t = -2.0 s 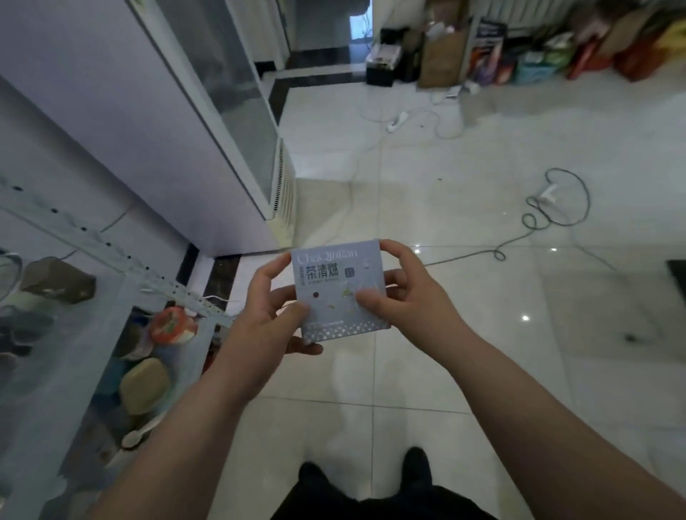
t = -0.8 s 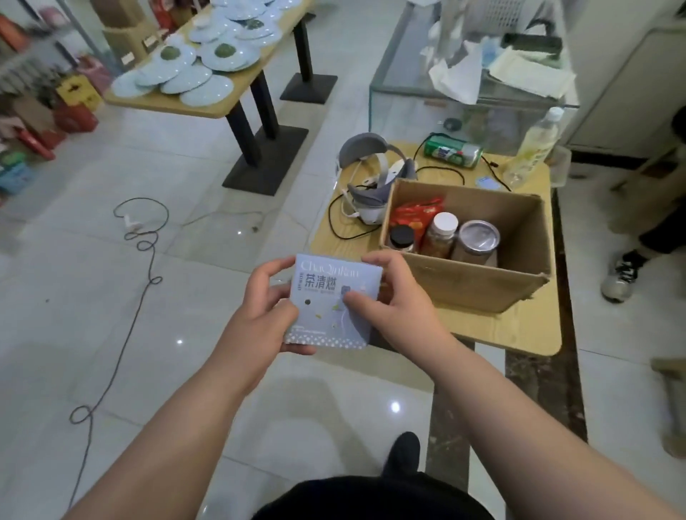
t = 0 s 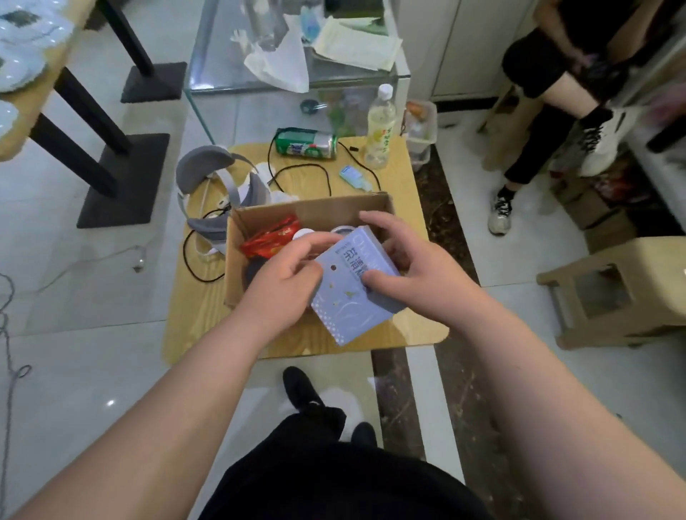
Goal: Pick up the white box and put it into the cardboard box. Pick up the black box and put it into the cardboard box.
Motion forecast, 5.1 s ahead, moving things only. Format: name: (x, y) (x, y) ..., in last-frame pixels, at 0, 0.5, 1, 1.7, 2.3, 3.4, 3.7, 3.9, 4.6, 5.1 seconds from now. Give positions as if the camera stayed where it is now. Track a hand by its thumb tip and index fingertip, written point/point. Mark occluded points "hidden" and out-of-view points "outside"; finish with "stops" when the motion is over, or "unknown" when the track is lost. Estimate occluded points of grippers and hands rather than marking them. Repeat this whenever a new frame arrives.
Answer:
pale lavender-white tea box: (356, 284) (373, 226) (370, 231) (382, 221) hidden hidden hidden hidden hidden hidden
left hand: (314, 263)/(342, 238) (326, 264)/(343, 248) (325, 265)/(344, 248) (305, 267)/(269, 219) outside unknown
right hand: (363, 273)/(359, 218) (373, 225)/(386, 192) (363, 254)/(369, 254) (326, 264)/(315, 208) outside unknown

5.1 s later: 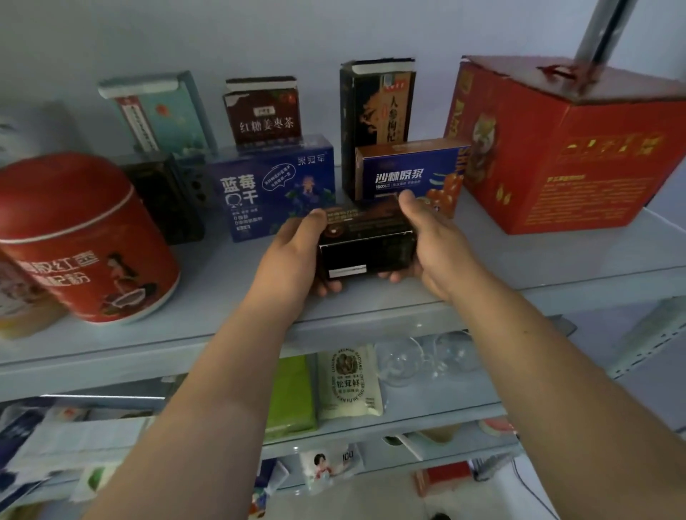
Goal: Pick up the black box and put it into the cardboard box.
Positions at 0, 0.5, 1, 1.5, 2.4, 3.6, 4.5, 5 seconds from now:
small black box with orange print: (366, 240) (355, 235) (346, 246) (351, 240) (364, 224) (353, 227) (350, 232) (348, 236)
left hand: (315, 208)/(327, 224) (310, 229)/(318, 209) (359, 252)/(335, 216) (307, 223)/(333, 219) (322, 216)/(350, 237) (320, 221)/(322, 222) (317, 225)/(318, 201) (318, 226)/(316, 205)
right hand: (401, 188)/(378, 210) (391, 207)/(380, 215) (380, 226)/(367, 217) (370, 238)/(380, 221) (396, 223)/(392, 178) (369, 243)/(370, 199) (391, 215)/(380, 196) (381, 214)/(370, 200)

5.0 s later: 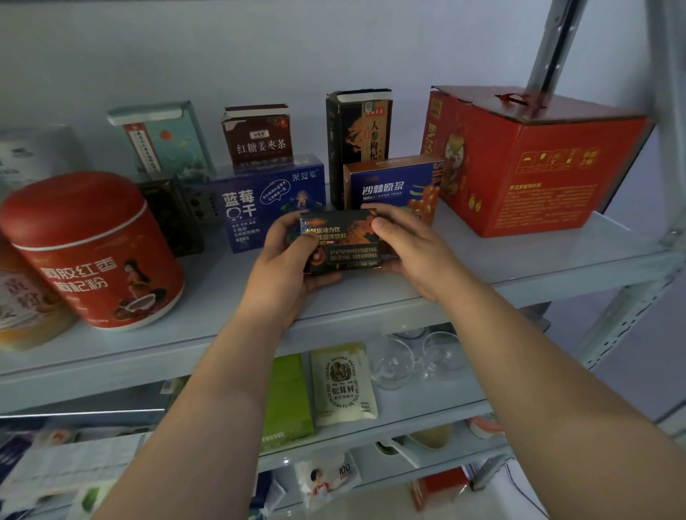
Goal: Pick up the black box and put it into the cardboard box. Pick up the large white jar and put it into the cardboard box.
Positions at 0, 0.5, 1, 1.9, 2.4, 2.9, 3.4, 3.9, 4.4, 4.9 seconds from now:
small black box with orange print: (341, 241) (436, 335) outside hidden hidden hidden hidden hidden hidden hidden
left hand: (314, 233)/(312, 214) (395, 331)/(400, 302) outside unknown
right hand: (370, 219)/(359, 208) (496, 314)/(482, 291) outside unknown

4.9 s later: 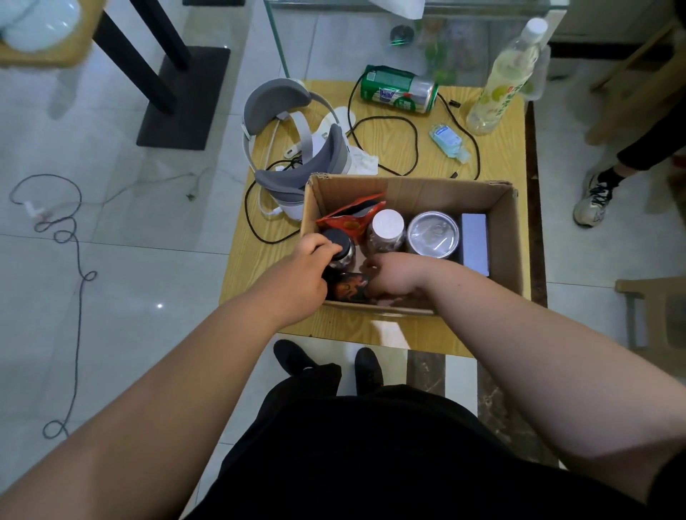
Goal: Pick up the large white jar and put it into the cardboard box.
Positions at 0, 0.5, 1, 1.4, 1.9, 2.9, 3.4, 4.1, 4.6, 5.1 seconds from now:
small black box with orange print: (349, 287) (325, 285) hidden hidden hidden hidden hidden hidden hidden hidden
left hand: (319, 273)/(338, 240) (308, 291)/(281, 238) (49, 491)/outside unknown
right hand: (372, 294)/(373, 291) (341, 287)/(338, 225) (90, 473)/(13, 410) outside unknown

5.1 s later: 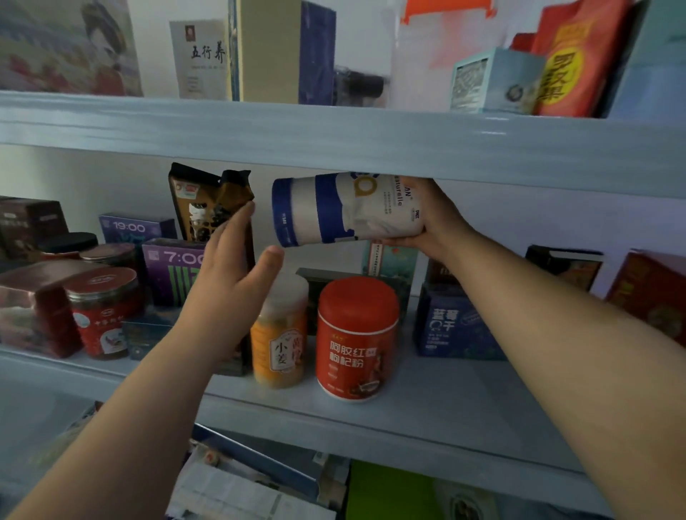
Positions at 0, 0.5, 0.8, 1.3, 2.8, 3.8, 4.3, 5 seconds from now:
large white and blue jar: (347, 208) (469, 301) (589, 395) outside outside outside outside hidden
left hand: (276, 244)/(250, 197) (431, 372)/(348, 250) (573, 512)/(462, 369) outside/(625, 502) outside outside outside unknown
right hand: (393, 179)/(382, 188) (506, 239)/(473, 242) (583, 295)/(530, 298) outside/(594, 389) outside outside outside unknown

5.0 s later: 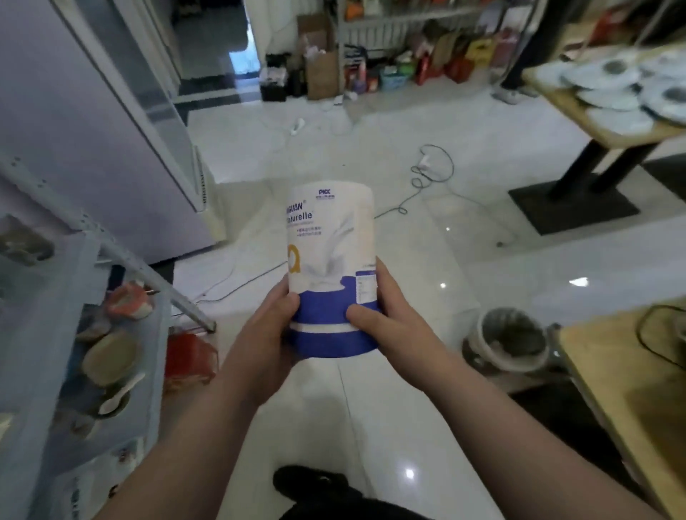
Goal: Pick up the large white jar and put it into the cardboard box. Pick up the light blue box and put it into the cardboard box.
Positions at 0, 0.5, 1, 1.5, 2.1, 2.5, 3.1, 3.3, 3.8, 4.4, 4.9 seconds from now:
large white and blue jar: (331, 268) outside outside outside outside outside outside outside outside outside outside
left hand: (313, 289)/(321, 268) outside/(684, 368) outside outside outside outside outside outside outside outside outside
right hand: (342, 314)/(351, 255) outside outside outside outside outside outside outside outside outside outside

